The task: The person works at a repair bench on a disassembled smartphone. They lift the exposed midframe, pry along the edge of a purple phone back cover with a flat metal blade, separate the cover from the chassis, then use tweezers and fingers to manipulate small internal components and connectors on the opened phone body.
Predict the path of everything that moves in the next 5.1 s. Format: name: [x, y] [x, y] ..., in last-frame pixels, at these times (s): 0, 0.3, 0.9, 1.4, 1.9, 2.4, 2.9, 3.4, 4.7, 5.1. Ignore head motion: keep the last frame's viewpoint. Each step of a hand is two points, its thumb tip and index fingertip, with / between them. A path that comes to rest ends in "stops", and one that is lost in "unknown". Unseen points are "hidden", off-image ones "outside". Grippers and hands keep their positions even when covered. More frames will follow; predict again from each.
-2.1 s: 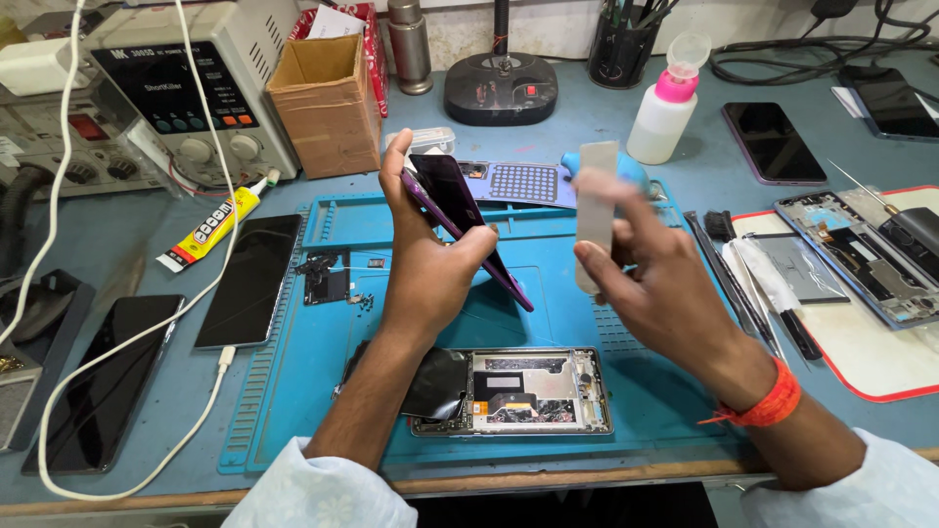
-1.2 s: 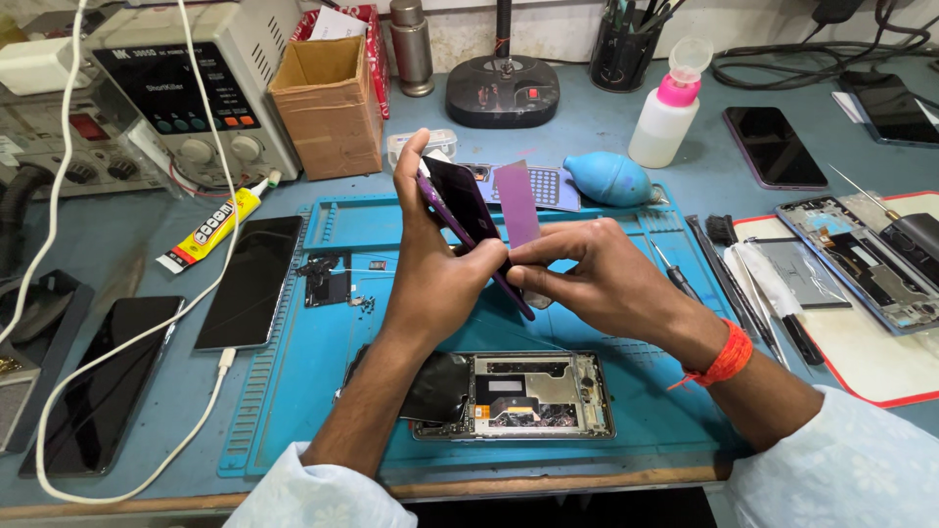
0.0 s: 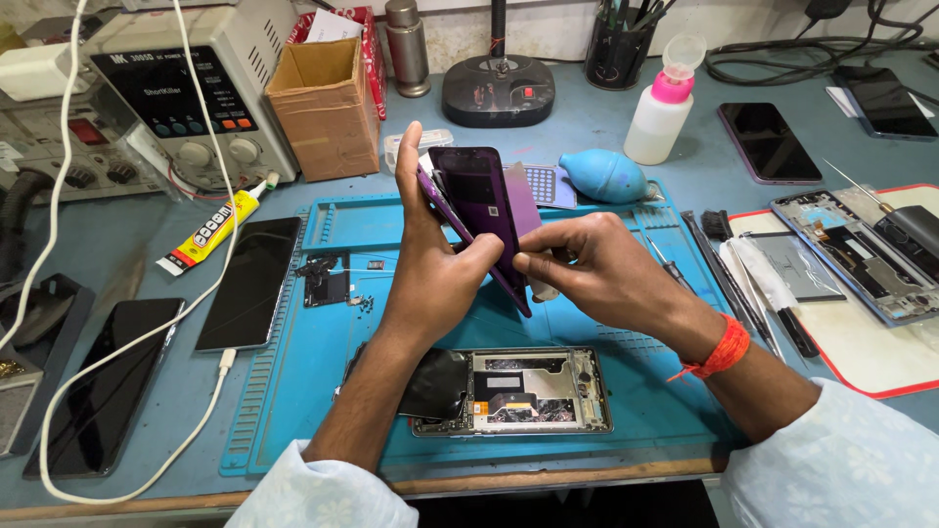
purple smartphone body: [467, 235] [467, 234] [461, 229] [470, 228] [464, 224] [447, 218] [450, 212] [449, 214] [453, 225] [452, 224]
purple phone back cover: [483, 217] [485, 216] [474, 210] [478, 209] [471, 210] [457, 204] [465, 198] [467, 199] [476, 210] [475, 207]
flat metal pry blade: [527, 224] [528, 224] [521, 207] [520, 206] [530, 224] [525, 222] [529, 209] [531, 206] [541, 214] [543, 211]
left hand: [491, 238]/[409, 125] [494, 237]/[396, 119] [498, 242]/[378, 159] [525, 258]/[395, 156] [521, 267]/[415, 168] [497, 261]/[429, 165] [503, 254]/[403, 166] [502, 253]/[411, 160] [503, 269]/[420, 170] [504, 267]/[420, 168]
right hand: [518, 266]/[506, 261] [517, 266]/[505, 257] [510, 252]/[503, 246] [509, 247]/[501, 244] [513, 264]/[503, 258] [516, 286]/[514, 271] [527, 262]/[535, 261] [527, 257]/[543, 261] [535, 267]/[551, 275] [537, 263]/[552, 271]

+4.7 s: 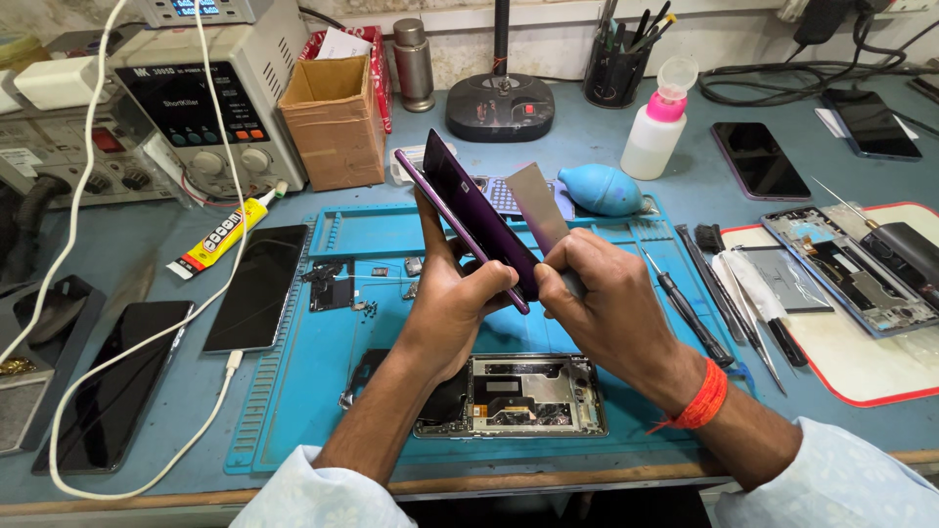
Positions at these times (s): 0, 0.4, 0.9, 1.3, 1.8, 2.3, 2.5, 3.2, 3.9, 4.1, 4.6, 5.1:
purple phone back cover: [483, 217] [482, 215] [482, 214] [481, 212] [478, 210] [483, 211] [485, 208] [490, 200] [500, 193] [506, 190] [522, 187] [525, 197]
flat metal pry blade: [544, 221] [546, 219] [548, 219] [549, 217] [547, 214] [557, 208] [563, 201] [570, 194] [583, 194] [586, 197] [589, 197] [590, 233]
left hand: [508, 273]/[430, 180] [509, 271]/[430, 178] [508, 272]/[428, 180] [506, 271]/[427, 180] [503, 272]/[426, 178] [502, 272]/[423, 177] [497, 274]/[432, 176] [484, 276]/[439, 185] [477, 279]/[452, 191] [470, 280]/[456, 193] [454, 263]/[455, 208] [444, 259]/[467, 246]
right hand: [538, 271]/[553, 279] [540, 268]/[554, 276] [541, 266]/[555, 278] [541, 265]/[556, 275] [540, 262]/[554, 272] [548, 254]/[562, 270] [552, 247]/[565, 264] [558, 237]/[567, 254] [567, 229]/[571, 249] [574, 229]/[574, 253] [593, 226]/[587, 252] [587, 238]/[574, 261]

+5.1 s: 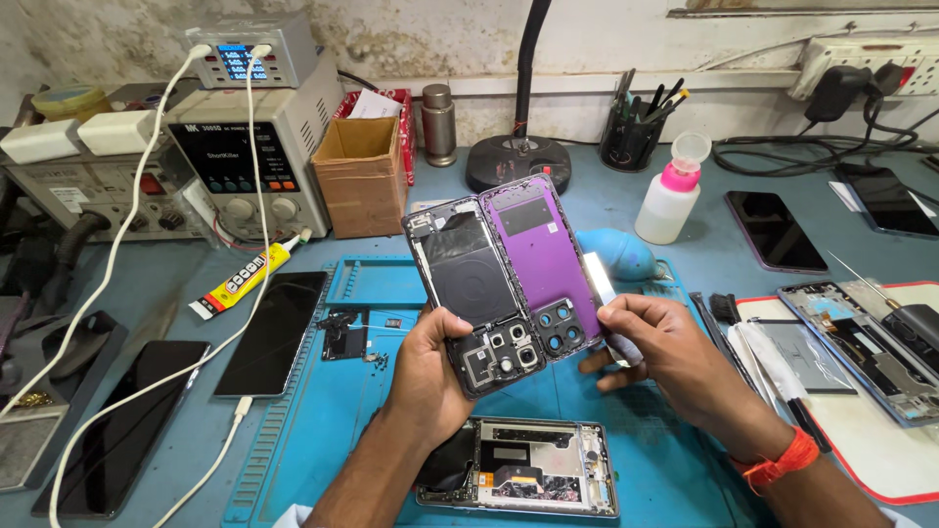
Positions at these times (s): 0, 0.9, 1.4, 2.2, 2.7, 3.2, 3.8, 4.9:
purple smartphone body: [474, 295] [489, 333] [501, 358] [518, 330] [515, 325] [498, 316] [530, 320] [499, 332]
purple phone back cover: [544, 265] [572, 321] [592, 343] [609, 317] [611, 309] [636, 285] [556, 313] [509, 328]
flat metal pry blade: [609, 305] [633, 262] [642, 261] hidden hidden hidden [582, 240] [565, 275]
left hand: [463, 324]/[486, 312] [492, 341]/[507, 314] [499, 354]/[524, 333] [522, 293]/[540, 277] [509, 280]/[531, 275] [453, 264]/[520, 268] [524, 288]/[513, 222] [466, 266]/[470, 219]
right hand: [606, 310]/[592, 332] [603, 351]/[592, 351] [613, 361]/[599, 353] [605, 287]/[584, 284] [622, 275]/[602, 279] [674, 254]/[644, 256] [539, 329]/[544, 258] [539, 402]/[531, 297]

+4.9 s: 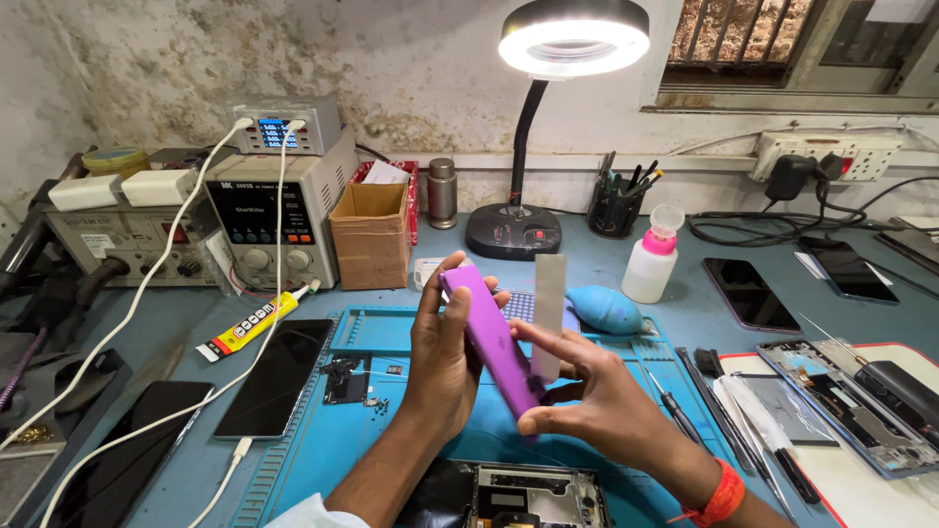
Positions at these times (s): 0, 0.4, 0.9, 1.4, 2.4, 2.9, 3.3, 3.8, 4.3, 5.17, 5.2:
purple smartphone body: [484, 353] [469, 362] [476, 370] [489, 382] [532, 357] [553, 412] [589, 446] [649, 452] outside hidden hidden
purple phone back cover: [493, 349] [473, 359] [478, 368] [492, 379] [534, 352] [553, 408] [585, 443] hidden hidden hidden hidden
flat metal pry blade: [547, 315] [583, 352] [587, 369] stops
left hand: [456, 288]/[461, 254] [404, 280]/[446, 248] [385, 281]/[462, 263] [432, 290]/[482, 271] [476, 332]/[464, 287] [517, 446]/[516, 383] outside/[564, 461] outside/[542, 502] [473, 509]/[468, 455] outside/[463, 432] outside/[464, 434]
right hand: [520, 419]/[514, 323] [596, 367]/[586, 341] [570, 351]/[553, 359] [530, 403]/[520, 426] [586, 355]/[580, 348] [602, 368]/[594, 342] [603, 430]/[588, 365] [703, 414]/[605, 405] outside [725, 474]/[706, 402] [699, 494]/[677, 412]

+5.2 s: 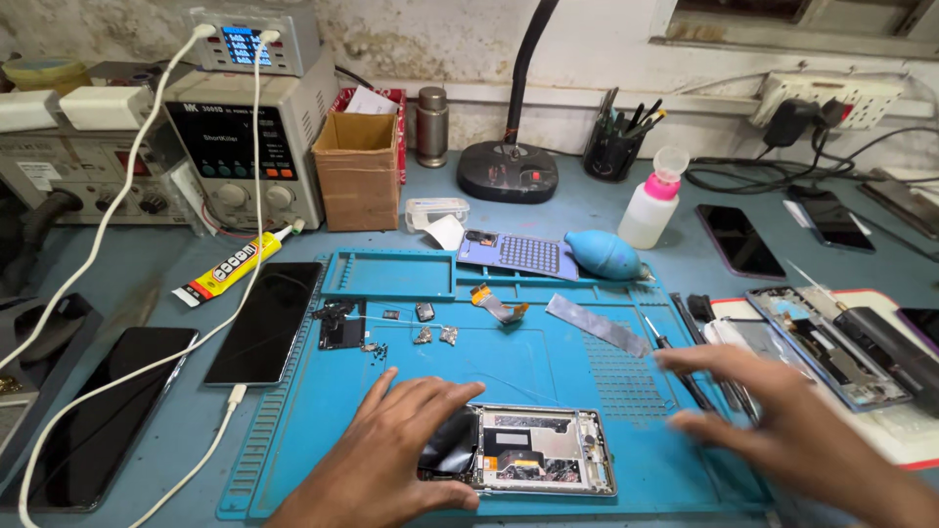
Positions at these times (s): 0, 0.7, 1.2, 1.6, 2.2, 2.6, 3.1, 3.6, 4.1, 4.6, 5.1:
disassembled phone midframe with black foil flap: [514, 450] [523, 438] [526, 428] [530, 422] [533, 415] [536, 411] [539, 420] [557, 422] stops
small black phone component: [424, 311] [424, 311] [424, 311] [424, 311] [424, 311] [424, 311] [424, 311] [430, 306] [438, 301] [577, 385] [639, 427]
left hand: [477, 505]/[478, 382] [485, 493]/[479, 386] [482, 479]/[471, 375] [484, 478]/[475, 369] [486, 475]/[474, 368] [486, 476]/[472, 370] [488, 436]/[459, 350] [458, 305]/[431, 290] [462, 304]/[456, 273] [611, 397]/[590, 315] [673, 448]/[656, 381]
right hand: [688, 430]/[673, 360] [612, 494]/[599, 380] [613, 489]/[610, 379] [619, 491]/[603, 385] [620, 489]/[602, 387] [621, 489]/[606, 383] [624, 481]/[612, 383] [632, 473]/[621, 383] [636, 471]/[624, 383] [664, 441]/[661, 383] [668, 424]/[665, 397]

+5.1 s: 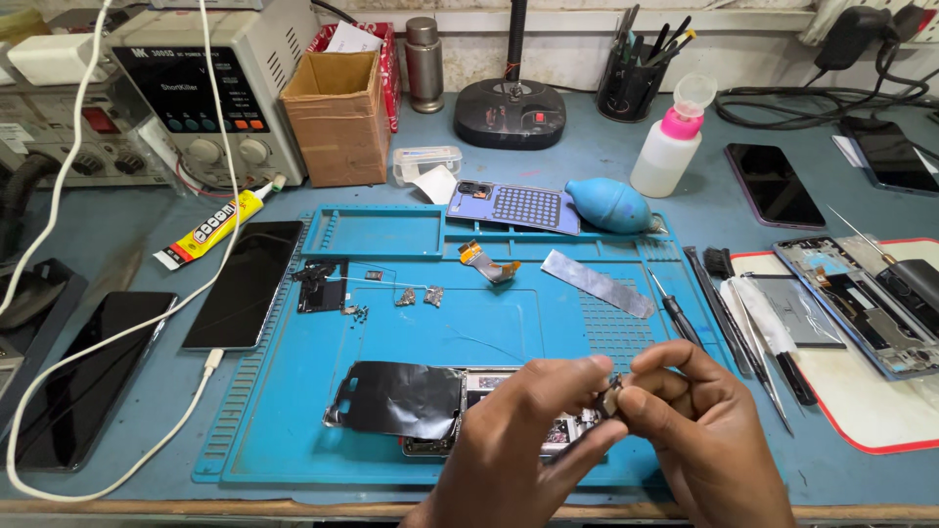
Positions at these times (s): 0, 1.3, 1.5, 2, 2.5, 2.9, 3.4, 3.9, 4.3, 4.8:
disassembled phone midframe with black foil flap: [477, 403] [506, 411] [505, 412] [500, 410] stops
small black phone component: [613, 396] [613, 403] [600, 419] [590, 434] [586, 437] [587, 436] [588, 437] [590, 440] [590, 440] hidden
left hand: [619, 433]/[594, 364] [578, 405]/[584, 384] [579, 408]/[581, 384] [576, 406]/[579, 382] [578, 409]/[581, 385] [577, 404]/[580, 382] [581, 406]/[584, 383] [561, 409]/[573, 398] [546, 461]/[581, 430] [550, 481]/[583, 439]
right hand: [635, 398]/[637, 368] [635, 404]/[635, 395] [614, 422]/[614, 416] [599, 430]/[593, 426] [595, 451]/[600, 443] [594, 452]/[596, 433] [596, 456]/[595, 437] [640, 465]/[599, 418] [648, 474]/[600, 430] [735, 367]/[721, 341]

